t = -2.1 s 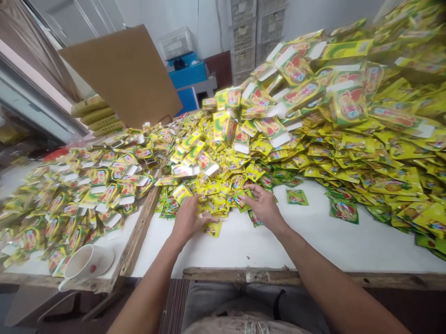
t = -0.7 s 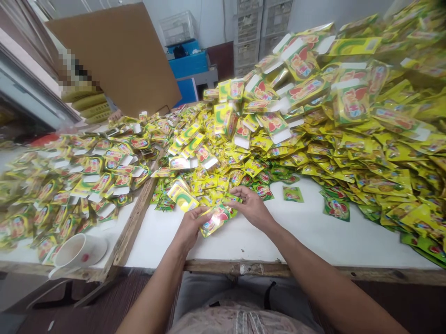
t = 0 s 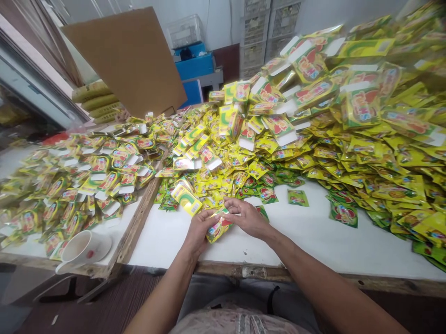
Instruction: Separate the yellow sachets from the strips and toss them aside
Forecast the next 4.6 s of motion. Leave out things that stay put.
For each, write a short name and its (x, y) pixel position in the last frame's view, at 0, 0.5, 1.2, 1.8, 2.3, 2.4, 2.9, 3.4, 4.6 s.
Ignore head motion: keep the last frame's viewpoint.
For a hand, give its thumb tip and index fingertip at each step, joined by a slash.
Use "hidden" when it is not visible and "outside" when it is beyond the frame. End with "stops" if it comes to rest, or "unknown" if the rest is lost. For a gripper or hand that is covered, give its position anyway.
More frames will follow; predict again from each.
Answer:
yellow-green carton: (217, 228) (206, 219) (106, 181) stops
yellow-green carton: (187, 199) (187, 199) (187, 199) (187, 199) (187, 199) (187, 199) (187, 199) (187, 199) (175, 213)
yellow sachet: hidden hidden (214, 221) (217, 225) (223, 235) (223, 235) (223, 235) (223, 235) hidden
green sachet: hidden hidden (245, 209) (240, 212) (252, 192) (248, 195) (242, 197) (234, 206) (222, 230)
left hand: (222, 218)/(221, 213) (203, 211)/(201, 208) (210, 211)/(216, 202) (221, 213)/(219, 212) (222, 206)/(216, 199) (218, 203)/(217, 199) (212, 201)/(207, 197) (219, 212)/(225, 200) (194, 216)/(193, 198)
right hand: (221, 216)/(223, 211) (227, 212)/(224, 205) (240, 207)/(240, 203) (235, 211)/(235, 206) (249, 190)/(251, 188) (244, 193)/(247, 192) (237, 197)/(246, 198) (231, 202)/(242, 205) (218, 227)/(217, 226)

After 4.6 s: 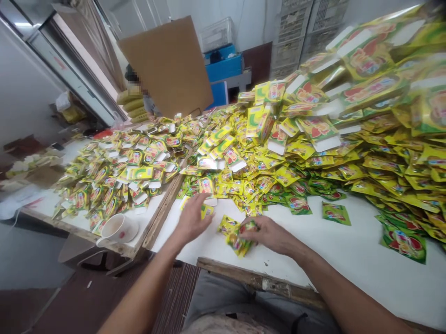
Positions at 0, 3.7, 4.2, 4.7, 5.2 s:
yellow-green carton: (198, 209) (150, 248) (150, 246) (168, 240) (182, 240)
green sachet: (244, 234) (220, 223) (222, 219) (221, 228) (227, 227)
left hand: (216, 215)/(216, 197) (217, 228)/(221, 224) (218, 236)/(220, 228) (217, 231)/(224, 224) (223, 246)/(225, 235)
right hand: (241, 230)/(239, 229) (219, 216)/(224, 221) (221, 219)/(227, 214) (222, 230)/(223, 231) (222, 235)/(226, 223)

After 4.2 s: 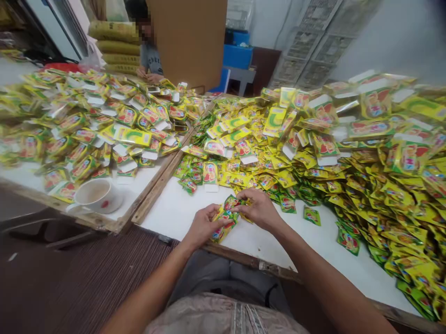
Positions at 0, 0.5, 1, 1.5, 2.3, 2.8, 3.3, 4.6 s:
yellow-green carton: (220, 225) (221, 226) (222, 226) (223, 222) (224, 218) (232, 215) (237, 231) (235, 227)
green sachet: hidden hidden hidden hidden (245, 210) (275, 226) (275, 226) (263, 229)
left hand: (231, 221)/(227, 214) (227, 216)/(229, 210) (229, 231)/(226, 221) (229, 235)/(226, 223) (227, 229)/(225, 223) (229, 220)/(232, 212) (219, 228)/(235, 221) (248, 211)/(238, 216)
right hand: (231, 206)/(236, 202) (229, 216)/(227, 216) (226, 220)/(229, 209) (223, 222)/(222, 226) (254, 207)/(254, 211) (268, 244)/(255, 228) (252, 254)/(240, 252) (265, 229)/(272, 227)

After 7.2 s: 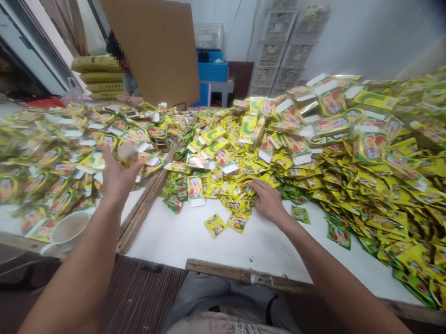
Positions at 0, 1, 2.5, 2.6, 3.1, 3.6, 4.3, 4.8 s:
yellow-green carton: (127, 154) (110, 156) (110, 156) (110, 156) (110, 156) (110, 156) hidden hidden
yellow-green carton: (261, 186) (270, 206) (270, 206) (270, 206) (270, 206) (270, 206) (271, 193) (264, 210)
green sachet: hidden (212, 221) (237, 241) (235, 241) (216, 227) (231, 221) hidden hidden
bunch of yellow sachets: hidden hidden hidden hidden (237, 226) (249, 220) (307, 231) (304, 202)
left hand: (143, 157)/(116, 143) (206, 214)/(200, 213) (239, 235)/(232, 235) (240, 242)/(228, 243) (220, 222)/(219, 219) (234, 217)/(232, 215) (263, 211)/(280, 203) (259, 218)/(258, 210)
right hand: (258, 199)/(246, 187) (236, 217)/(237, 209) (238, 232)/(243, 240) (238, 233)/(242, 240) (236, 225)/(240, 221) (246, 216)/(251, 218) (299, 225)/(297, 230) (297, 204)/(296, 206)

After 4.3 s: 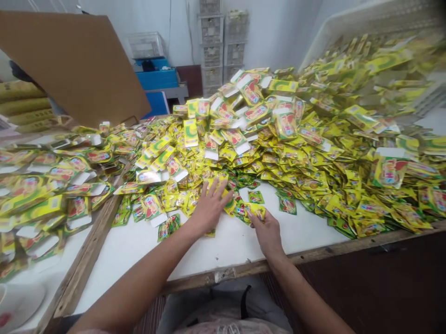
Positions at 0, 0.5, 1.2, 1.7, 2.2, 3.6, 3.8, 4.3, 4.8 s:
yellow-green carton: (219, 188) (210, 208) (197, 225) (195, 227) (21, 149) hidden hidden hidden hidden
bunch of yellow sachets: (255, 212) (244, 189) (204, 209) hidden hidden hidden hidden hidden hidden
bunch of yellow sachets: hidden hidden hidden hidden hidden (201, 211) (201, 212) (196, 219) (205, 212)
left hand: (219, 206)/(231, 194) (211, 216)/(211, 208) (200, 218)/(198, 212) (195, 217)/(197, 215) (68, 150)/(50, 147) (199, 215)/(194, 215) (197, 218)/(191, 215) (196, 220)/(189, 220) (152, 213)/(165, 198)
right hand: (247, 210)/(249, 214) (237, 193)/(240, 194) (205, 204)/(207, 212) (195, 223)/(198, 221) (208, 202)/(212, 207) (199, 212)/(202, 214) (202, 208)/(203, 204) (198, 220)/(199, 207) (199, 213)/(200, 207)

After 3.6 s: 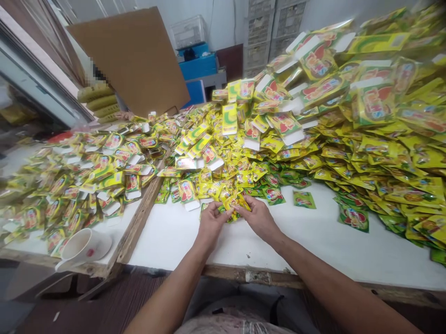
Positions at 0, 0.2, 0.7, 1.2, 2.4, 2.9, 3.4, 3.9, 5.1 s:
yellow-green carton: (187, 193) (187, 193) (187, 193) (189, 191) (223, 238) (224, 243) (223, 242) (222, 245) (215, 246)
bunch of yellow sachets: (236, 204) (235, 206) (230, 212) (239, 206) (233, 209) (234, 218) (231, 218) (228, 220) (220, 225)
left hand: (234, 208)/(227, 207) (231, 211)/(224, 206) (230, 213)/(222, 211) (187, 198)/(199, 186) (233, 225)/(231, 221) (234, 240)/(229, 233) (232, 237)/(230, 228) (227, 230)/(231, 227) (225, 237)/(223, 234)
right hand: (233, 205)/(236, 207) (238, 201)/(238, 197) (231, 213)/(233, 200) (233, 206)/(234, 200) (235, 216)/(232, 204) (236, 225)/(233, 213) (235, 227)/(225, 210) (233, 224)/(216, 207) (220, 225)/(220, 219)

